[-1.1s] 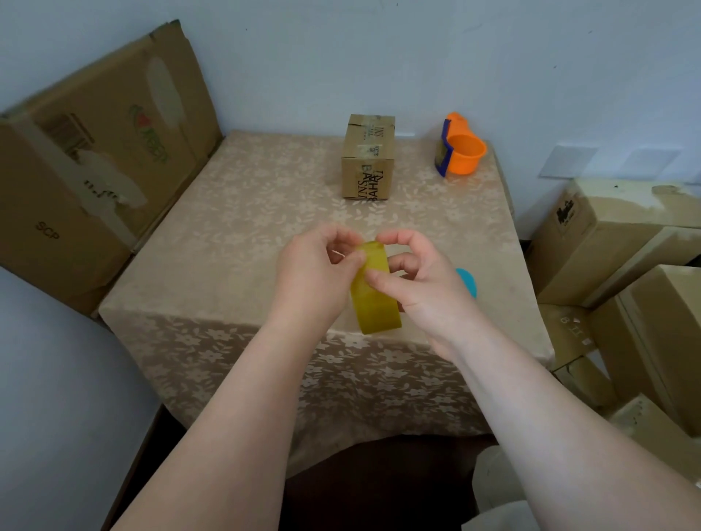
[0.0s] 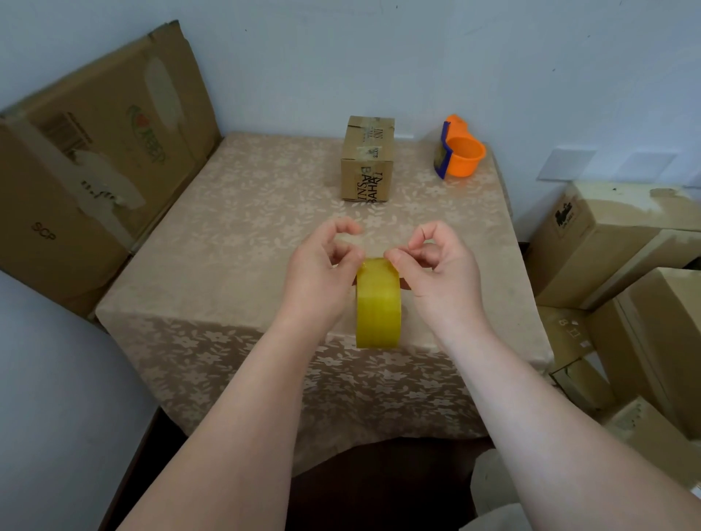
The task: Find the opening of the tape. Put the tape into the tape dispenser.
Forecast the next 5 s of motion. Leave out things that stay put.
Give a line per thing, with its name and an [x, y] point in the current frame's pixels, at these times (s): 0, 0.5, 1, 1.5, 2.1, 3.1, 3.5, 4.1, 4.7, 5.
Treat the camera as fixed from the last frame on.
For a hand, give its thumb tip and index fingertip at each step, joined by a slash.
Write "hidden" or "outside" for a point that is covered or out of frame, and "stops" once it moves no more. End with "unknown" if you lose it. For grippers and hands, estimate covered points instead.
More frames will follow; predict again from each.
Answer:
yellow tape roll: [378, 303] [376, 305] [379, 307] [376, 306] [379, 307] [394, 306] [387, 300] [392, 275] [419, 229] [475, 208]
left hand: [360, 247]/[368, 234] [359, 252]/[372, 244] [368, 256]/[373, 250] [369, 250]/[375, 253] [377, 253]/[382, 254] [385, 246]/[380, 253] [381, 247]/[362, 243] [384, 249]/[366, 235] [392, 227]/[394, 212] [425, 233]/[434, 224]
right hand: [390, 252]/[407, 251] [386, 258]/[380, 240] [383, 257]/[381, 249] [386, 252]/[379, 249] [384, 254]/[378, 250] [395, 243]/[401, 250] [392, 246]/[403, 257] [407, 241]/[424, 241] [419, 217]/[430, 187] [455, 230]/[456, 209]

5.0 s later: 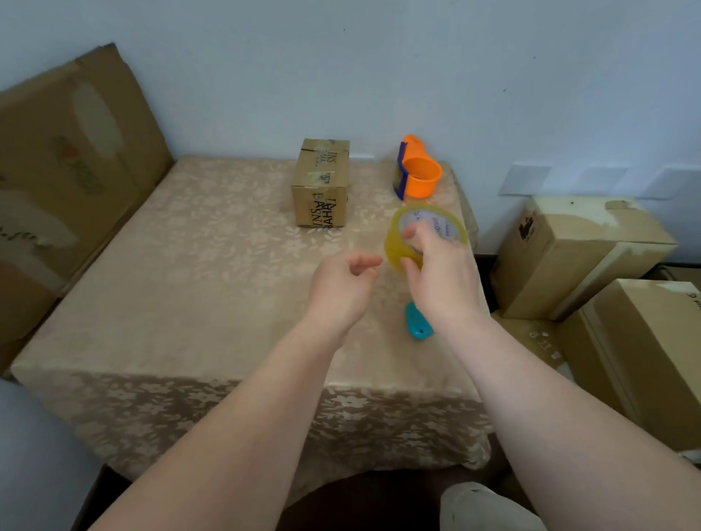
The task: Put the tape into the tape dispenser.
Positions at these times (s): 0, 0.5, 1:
small blue cutter: [418, 321] [415, 319] [430, 261]
left hand: [375, 266]/[384, 255] [378, 305]/[389, 297] [365, 296]/[377, 289]
right hand: [407, 260]/[406, 239] [407, 308]/[417, 297] [425, 261]/[434, 247]

